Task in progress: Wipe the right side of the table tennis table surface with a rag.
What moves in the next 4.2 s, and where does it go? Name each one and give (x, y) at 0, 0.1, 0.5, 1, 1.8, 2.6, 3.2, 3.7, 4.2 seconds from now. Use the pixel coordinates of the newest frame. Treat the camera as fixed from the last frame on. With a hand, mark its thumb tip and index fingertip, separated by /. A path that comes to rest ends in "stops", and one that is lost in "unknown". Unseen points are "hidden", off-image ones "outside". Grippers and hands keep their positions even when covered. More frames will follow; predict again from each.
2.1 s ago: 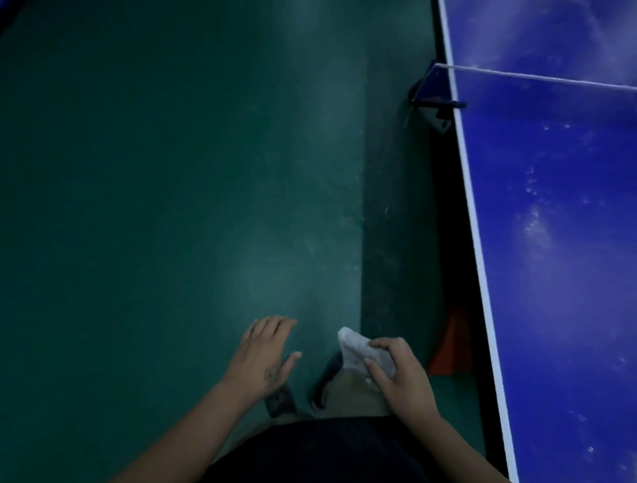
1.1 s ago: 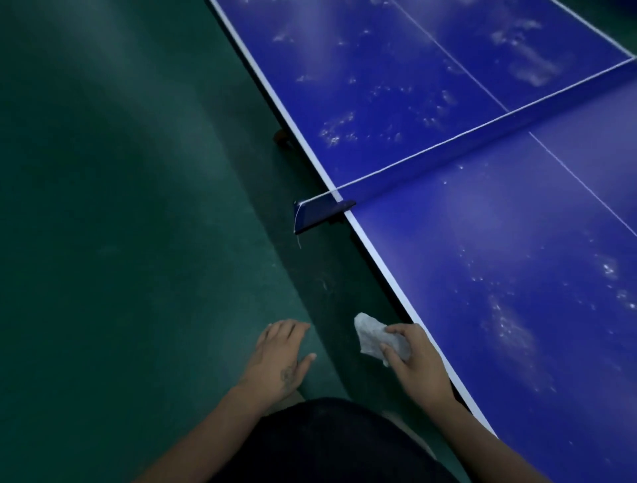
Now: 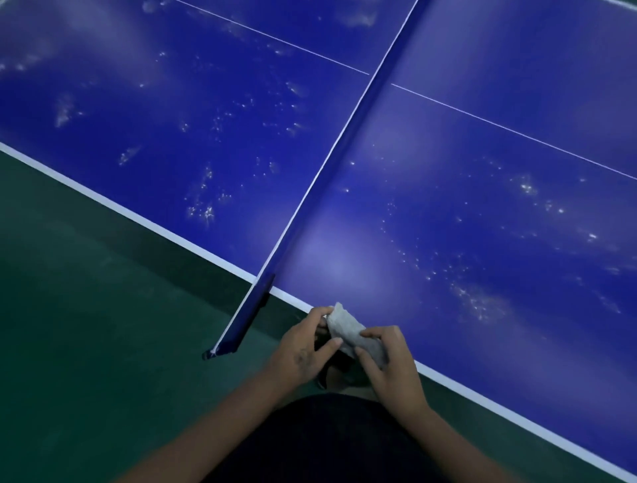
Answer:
light blue rag: (354, 333) (353, 326) (337, 296) (326, 283) (338, 212) (370, 152) (383, 152) (428, 112) (398, 160)
left hand: (339, 340)/(334, 313) (339, 330)/(334, 306) (327, 294)/(322, 277) (303, 285)/(300, 265) (305, 282)/(295, 257) (346, 208)/(332, 190) (354, 181)/(347, 164) stops
right hand: (360, 351)/(363, 335) (357, 342)/(361, 328) (346, 314)/(348, 301) (324, 307)/(325, 292) (321, 216)/(325, 194) (351, 155)/(361, 134) (366, 157)/(369, 139) (411, 111)/(419, 93) (381, 167)/(382, 146)

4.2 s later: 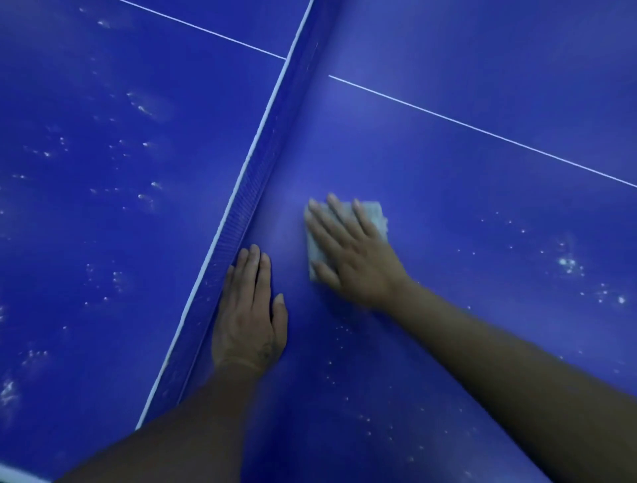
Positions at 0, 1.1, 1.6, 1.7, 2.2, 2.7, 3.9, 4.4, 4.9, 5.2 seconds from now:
light blue rag: (345, 240) (414, 318) (366, 243) (348, 302) (423, 230) (436, 415) (352, 344) (412, 331) (455, 436) outside
left hand: (273, 292)/(255, 256) (274, 292)/(255, 256) (272, 290)/(255, 255) (272, 290)/(254, 255) (272, 291)/(256, 256) (268, 339)/(256, 299) (258, 379)/(250, 339) (258, 379)/(248, 339) (258, 392)/(248, 350) (255, 411)/(253, 365)
right hand: (318, 258)/(315, 213) (380, 324)/(400, 280) (333, 250)/(350, 209) (315, 318)/(323, 270) (391, 231)/(408, 191) (401, 407)/(433, 368) (315, 351)/(331, 304) (379, 336)/(388, 292) (427, 418)/(462, 385) outside/(430, 481)

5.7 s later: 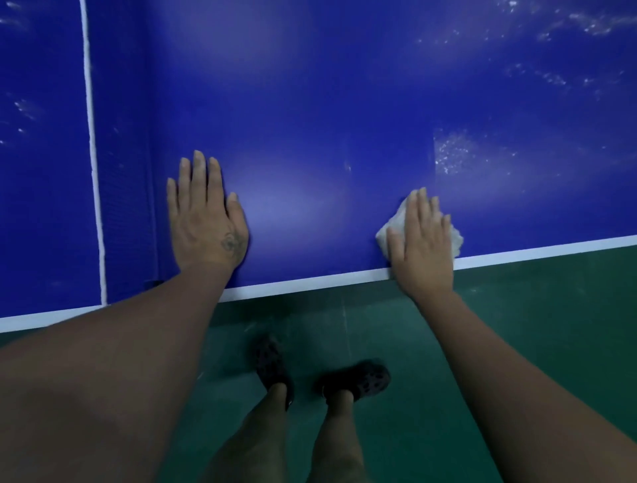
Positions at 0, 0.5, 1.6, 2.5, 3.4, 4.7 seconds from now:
light blue rag: (419, 234) (402, 183) (292, 208) (380, 227) (388, 208) outside
left hand: (228, 193)/(203, 160) (228, 192)/(203, 159) (227, 192)/(204, 159) (230, 194)/(204, 159) (229, 186)/(203, 157) (334, 14)/outside
right hand: (398, 227)/(418, 196) (381, 171)/(404, 143) (258, 213)/(266, 173) (362, 233)/(365, 199) (364, 218)/(380, 182) outside

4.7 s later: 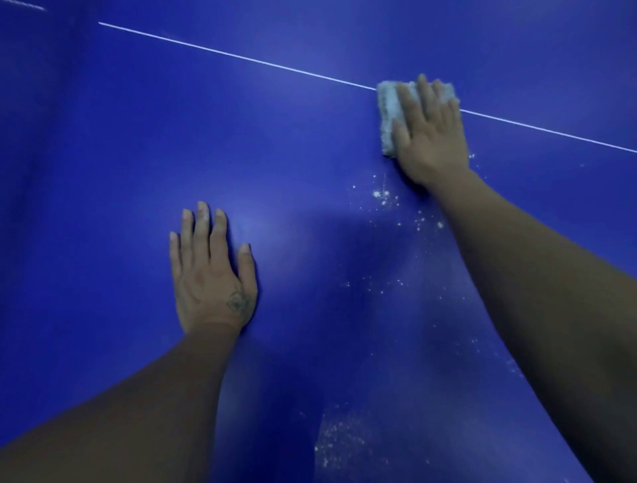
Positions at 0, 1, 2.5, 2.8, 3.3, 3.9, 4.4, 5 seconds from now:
light blue rag: (417, 118) (447, 256) (458, 178) (407, 313) (400, 319) (383, 239) (351, 286) (456, 219)
left hand: (239, 243)/(208, 210) (239, 244)/(207, 211) (238, 245)/(207, 213) (238, 246)/(208, 213) (242, 274)/(210, 235) (246, 314)/(215, 276) stops
right hand: (400, 120)/(407, 85) (425, 250)/(464, 225) (438, 177)/(454, 146) (385, 315)/(412, 278) (380, 327)/(397, 282) (354, 245)/(373, 203) (319, 296)/(331, 249) (429, 215)/(452, 181)

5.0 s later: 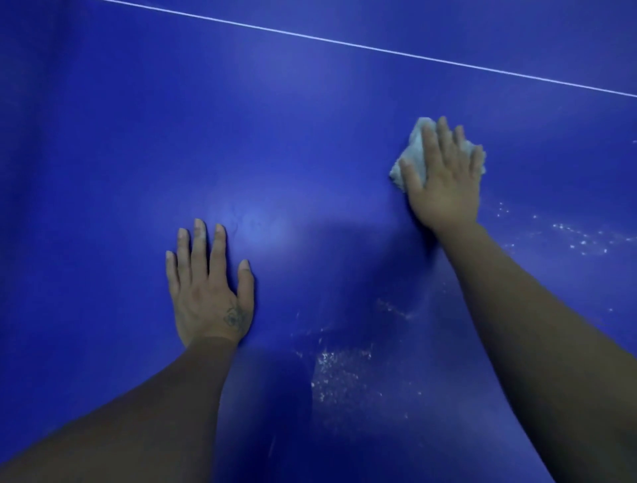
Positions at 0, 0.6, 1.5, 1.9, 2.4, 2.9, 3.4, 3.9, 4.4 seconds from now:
light blue rag: (438, 161) (409, 306) (340, 300) (329, 286) (348, 221) (373, 280) (378, 460) outside (406, 364)
left hand: (239, 261)/(209, 226) (239, 264)/(209, 229) (230, 325)/(208, 288) (229, 324)/(207, 288) (228, 326)/(208, 289) (227, 328)/(208, 294) (214, 383)/(203, 336) (212, 378)/(201, 330) (213, 376)/(203, 330)
right hand: (411, 159)/(433, 126) (381, 302)/(412, 266) (307, 313)/(320, 264) (297, 295)/(311, 248) (315, 222)/(336, 180) (339, 284)/(353, 242) (350, 444)/(383, 407) (350, 475)/(390, 448) (393, 347)/(428, 327)

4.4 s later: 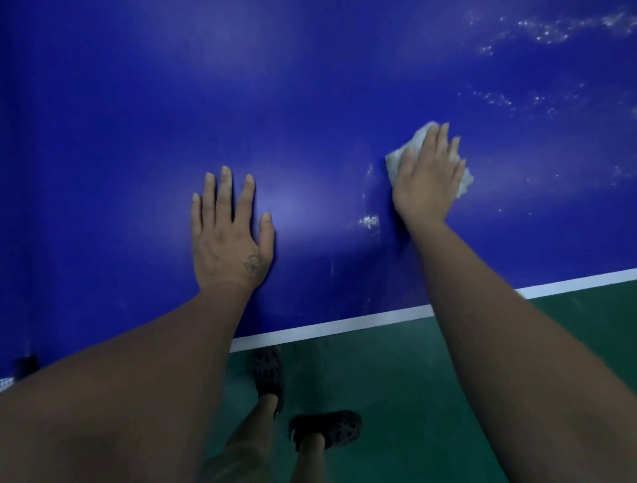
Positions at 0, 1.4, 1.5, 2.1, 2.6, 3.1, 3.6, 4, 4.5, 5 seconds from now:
light blue rag: (429, 166) (375, 297) (388, 255) (357, 287) (162, 243) (240, 288) (311, 302) (411, 300) (462, 287) (394, 273)
left hand: (263, 211)/(241, 174) (263, 212)/(240, 174) (261, 213)/(239, 176) (235, 215)/(228, 180) (88, 180)/(87, 142) (89, 182)/(86, 142) (179, 209)/(181, 178) (267, 220)/(264, 184) (269, 219)/(265, 182) (271, 215)/(265, 181)
right hand: (415, 149)/(439, 127) (349, 300)/(356, 261) (369, 250)/(387, 217) (332, 284)/(352, 250) (129, 244)/(156, 205) (216, 290)/(232, 251) (284, 305)/(295, 267) (399, 287)/(430, 266) (446, 272)/(473, 252) (366, 272)/(383, 235)

